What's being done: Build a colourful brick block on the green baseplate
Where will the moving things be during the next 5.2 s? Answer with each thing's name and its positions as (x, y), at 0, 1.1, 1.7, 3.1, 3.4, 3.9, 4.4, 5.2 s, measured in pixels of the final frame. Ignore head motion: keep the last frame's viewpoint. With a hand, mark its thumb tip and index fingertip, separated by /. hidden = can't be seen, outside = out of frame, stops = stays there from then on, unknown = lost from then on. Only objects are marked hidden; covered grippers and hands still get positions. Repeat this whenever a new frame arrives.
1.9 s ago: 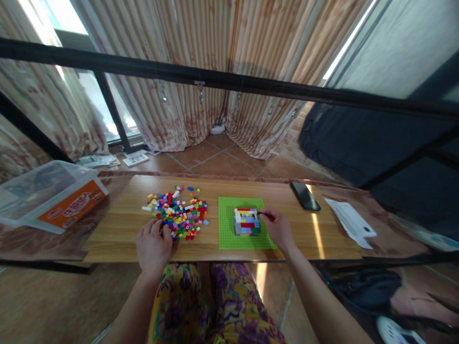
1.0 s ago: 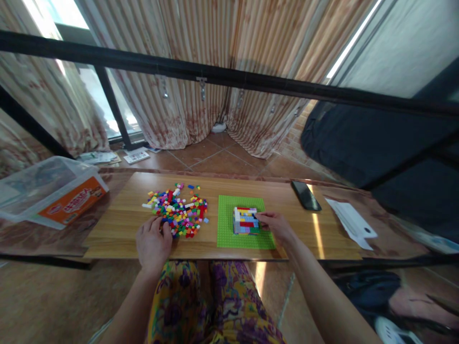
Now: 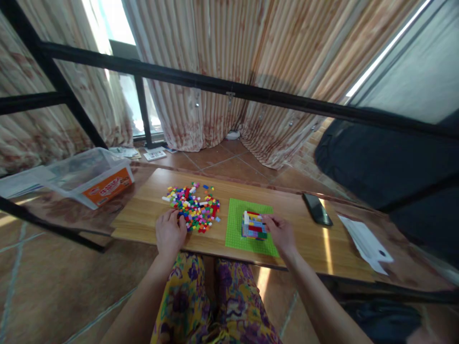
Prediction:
right hand: (262, 217)/(259, 220) (239, 217)/(235, 219) (256, 214)/(252, 216) (253, 222)/(246, 220) (253, 220)/(248, 220) (251, 219)/(248, 220) (251, 219)/(248, 217) (255, 215)/(250, 213)

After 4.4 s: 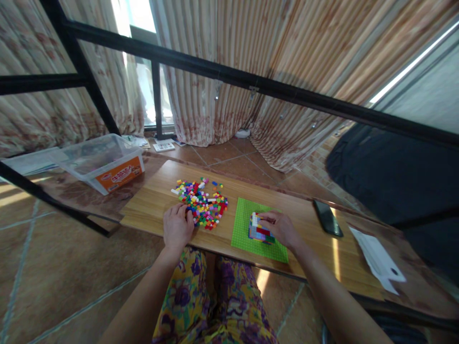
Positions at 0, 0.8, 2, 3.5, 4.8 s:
right hand: (261, 221)/(257, 219) (265, 217)/(260, 214) (238, 222)/(231, 220) (226, 217)/(222, 215) (269, 218)/(266, 217)

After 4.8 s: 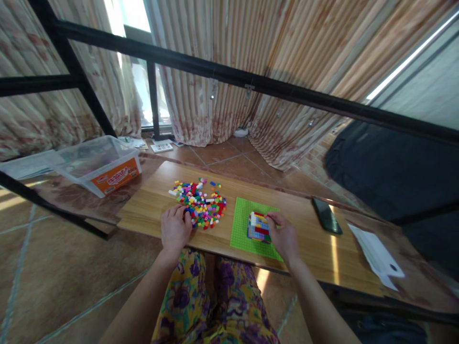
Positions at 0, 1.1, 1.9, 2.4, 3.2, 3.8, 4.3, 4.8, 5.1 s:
right hand: (267, 217)/(265, 217) (259, 220)/(262, 217) (258, 221)/(261, 220) (258, 215)/(256, 215) (226, 217)/(223, 220) (268, 221)/(264, 221) (263, 220)/(260, 221) stops

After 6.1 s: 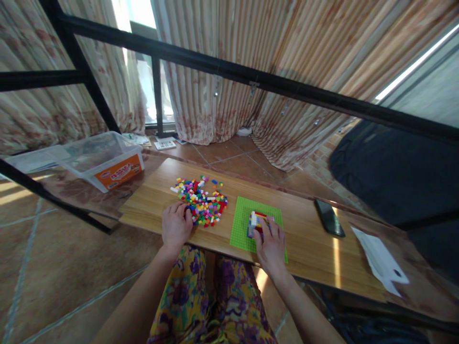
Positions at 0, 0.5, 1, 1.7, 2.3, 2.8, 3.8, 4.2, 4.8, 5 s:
right hand: (256, 232)/(259, 219) (261, 230)/(261, 221) (257, 230)/(258, 221) (260, 228)/(259, 218) (250, 223)/(248, 217) (214, 211)/(213, 213) (264, 219)/(261, 220) stops

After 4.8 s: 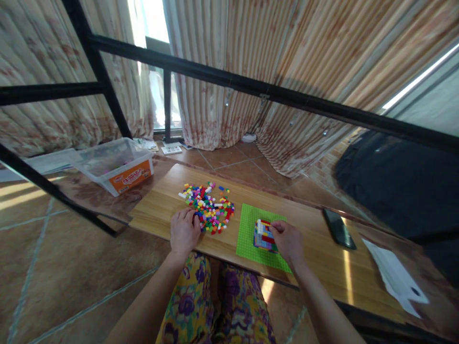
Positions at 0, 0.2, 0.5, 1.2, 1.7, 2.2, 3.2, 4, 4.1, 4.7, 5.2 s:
small white brick: hidden hidden hidden hidden (224, 228) (236, 229) (270, 228) (272, 227) (272, 227) hidden hidden
right hand: (272, 227)/(269, 228) (271, 227)/(270, 228) (272, 226)/(271, 226) (273, 226)/(272, 224) (227, 230)/(224, 227) (237, 230)/(234, 232) (272, 229)/(269, 232) (274, 228)/(270, 222) stops

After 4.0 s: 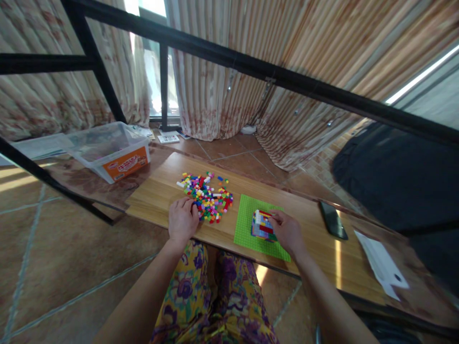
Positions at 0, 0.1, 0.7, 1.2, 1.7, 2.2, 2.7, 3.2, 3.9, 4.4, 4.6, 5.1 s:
right hand: (271, 218)/(268, 213) (270, 218)/(269, 212) (269, 218)/(268, 213) (270, 217)/(267, 214) (223, 211)/(218, 212) (221, 212)/(221, 214) (233, 213)/(230, 215) (271, 220)/(266, 217) (270, 217)/(264, 217) stops

